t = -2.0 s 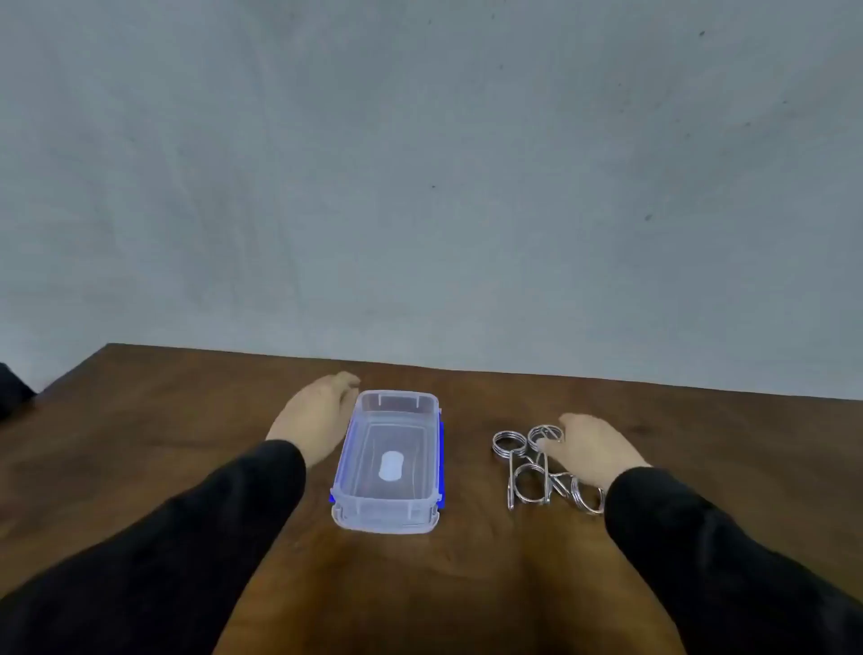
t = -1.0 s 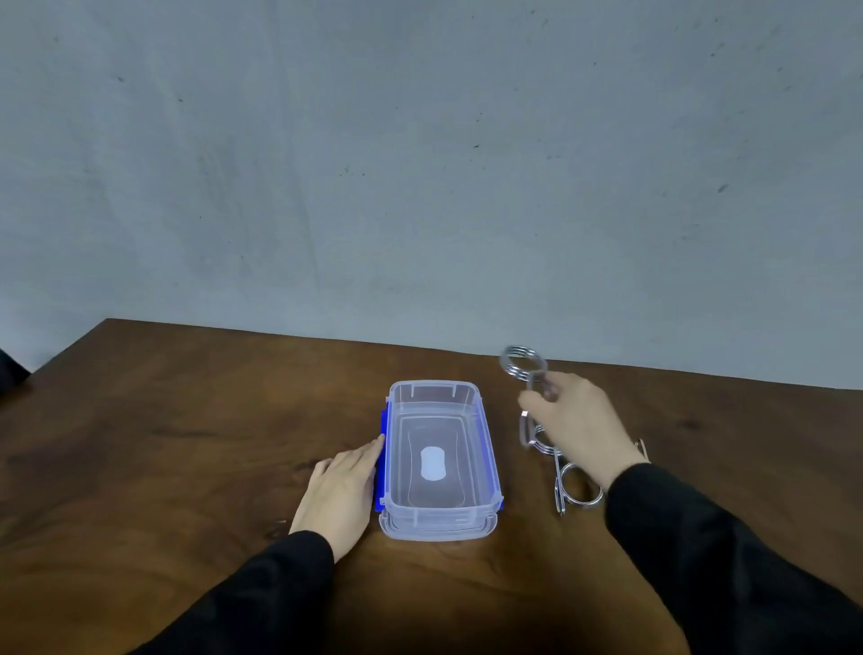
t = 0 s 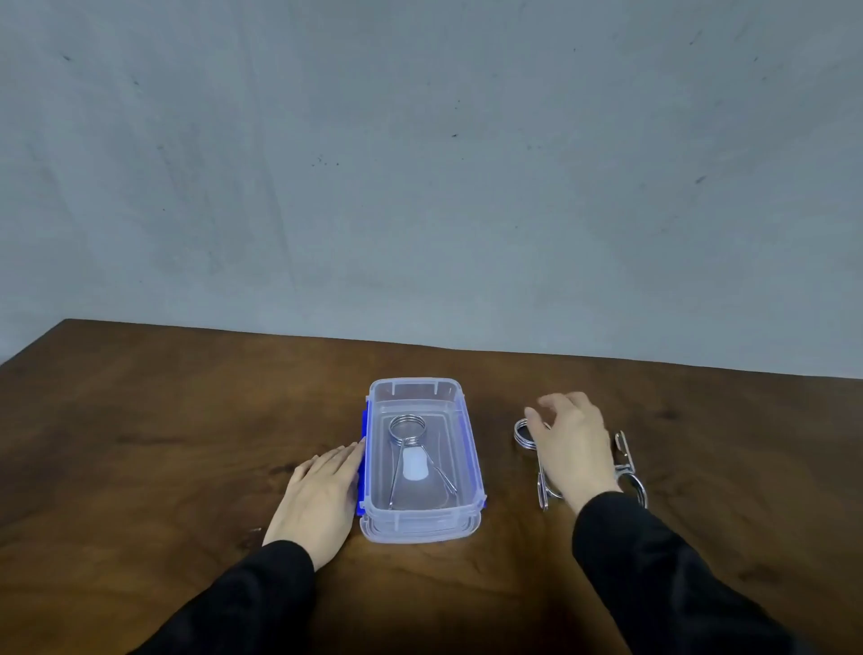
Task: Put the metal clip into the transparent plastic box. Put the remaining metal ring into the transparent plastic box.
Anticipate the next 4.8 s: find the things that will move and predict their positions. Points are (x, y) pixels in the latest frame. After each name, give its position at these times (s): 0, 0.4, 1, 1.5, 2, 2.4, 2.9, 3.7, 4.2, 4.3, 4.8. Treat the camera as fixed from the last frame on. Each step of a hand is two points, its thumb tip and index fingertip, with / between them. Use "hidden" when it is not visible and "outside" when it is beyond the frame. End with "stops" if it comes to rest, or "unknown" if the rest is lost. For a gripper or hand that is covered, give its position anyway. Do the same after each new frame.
metal spring clip: (624, 473) (606, 465) (610, 466) (585, 420) (405, 441) (411, 466) stops
metal spring clip: (570, 476) (570, 476) (570, 476) (570, 476) (570, 476) (570, 476) (570, 476) (570, 476) (566, 483) (563, 483) (572, 447)
right hand: (531, 408)/(540, 404) (586, 457)/(618, 472) (601, 460)/(625, 466) (576, 420)/(611, 392) (404, 444)/(420, 429) (400, 450)/(415, 442) (522, 441)/(553, 455) (523, 448)/(542, 465) (553, 471)/(553, 465) (552, 472)/(553, 472) (573, 425)/(566, 426)

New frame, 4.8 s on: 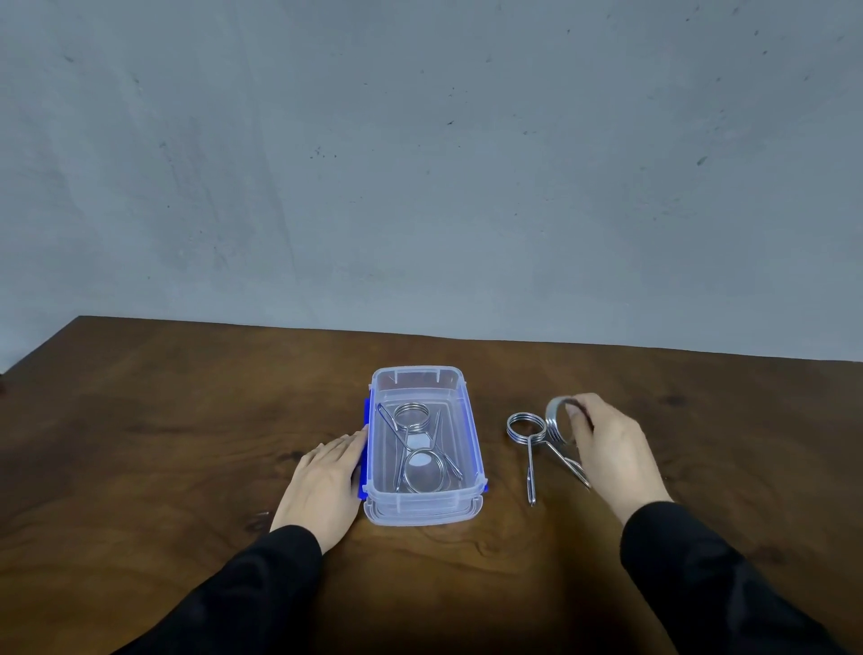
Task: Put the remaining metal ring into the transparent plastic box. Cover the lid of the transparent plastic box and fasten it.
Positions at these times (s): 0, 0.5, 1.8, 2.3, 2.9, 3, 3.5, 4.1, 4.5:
metal spring clip: (572, 429) (417, 381) (423, 431) hidden hidden hidden hidden hidden hidden
metal spring clip: (537, 448) hidden (523, 427) (412, 429) (420, 445) (420, 445) (420, 445) (508, 450) (526, 486)
transparent plastic box with blue latches: (422, 443) (422, 443) (422, 443) (422, 443) (422, 443) (422, 443) (422, 443) (511, 440) (518, 465)
transparent plastic lid with label: (419, 451) (419, 451) (419, 451) (419, 451) (419, 451) (419, 451) (419, 451) (422, 454) (394, 400)
left hand: (366, 461)/(367, 423) (361, 460)/(366, 421) (363, 457)/(367, 422) (364, 456)/(368, 421) (364, 457)/(368, 422) (361, 456)/(367, 422) (357, 457)/(366, 426) (383, 443)/(370, 459) (351, 396)/(352, 396)
right hand: (575, 409)/(568, 410) (437, 368)/(440, 394) (505, 428)/(523, 401) (430, 436)/(385, 448) (451, 393)/(441, 369) (461, 400)/(481, 382) (469, 430)/(463, 450) (558, 434)/(548, 458) (564, 458)/(551, 479)

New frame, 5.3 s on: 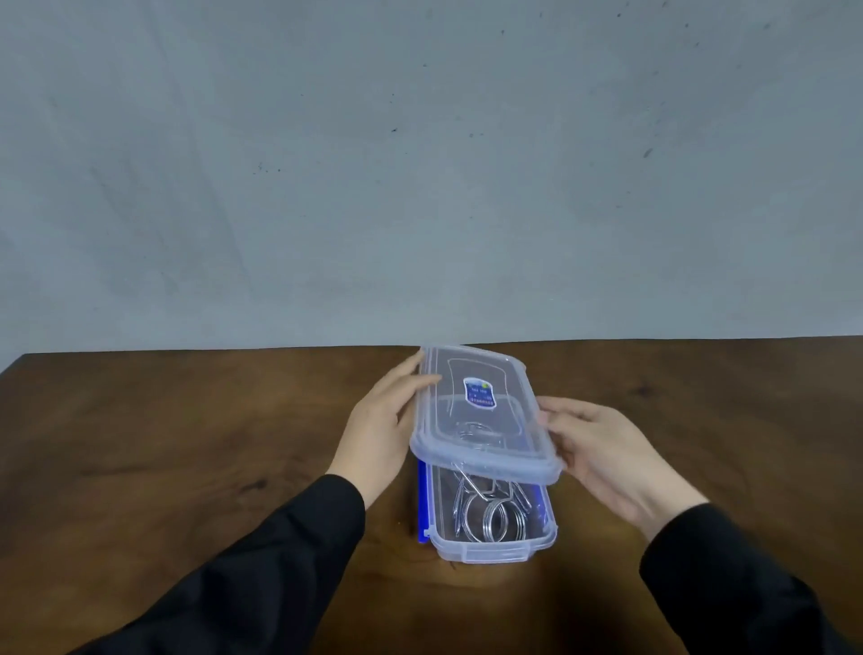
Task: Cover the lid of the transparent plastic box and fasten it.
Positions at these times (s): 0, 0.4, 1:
transparent plastic lid with label: (481, 409) (483, 468) (474, 462)
left hand: (417, 412)/(440, 377) (423, 479)/(444, 435) (439, 457)/(395, 430)
right hand: (536, 417)/(517, 411) (524, 457)/(528, 437) (514, 448)/(529, 433)

